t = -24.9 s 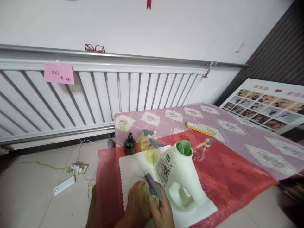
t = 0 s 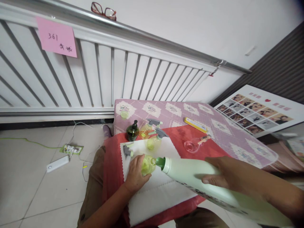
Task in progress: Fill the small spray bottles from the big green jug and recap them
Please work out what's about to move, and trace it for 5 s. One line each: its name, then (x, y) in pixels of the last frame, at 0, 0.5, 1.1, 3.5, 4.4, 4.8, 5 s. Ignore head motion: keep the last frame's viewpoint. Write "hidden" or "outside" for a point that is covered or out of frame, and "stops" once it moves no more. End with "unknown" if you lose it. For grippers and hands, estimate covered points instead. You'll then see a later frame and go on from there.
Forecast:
big pale green jug: hidden hidden (210, 172) (189, 156) stops
grey trigger spray head: (127, 151) (127, 151) (127, 151) (156, 132) (192, 148) (176, 145) (163, 148)

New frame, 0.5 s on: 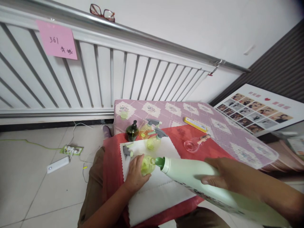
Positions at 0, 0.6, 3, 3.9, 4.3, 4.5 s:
big pale green jug: hidden (209, 171) (188, 156) stops
grey trigger spray head: (127, 151) (127, 151) (155, 132) (191, 148) (175, 144) (162, 148)

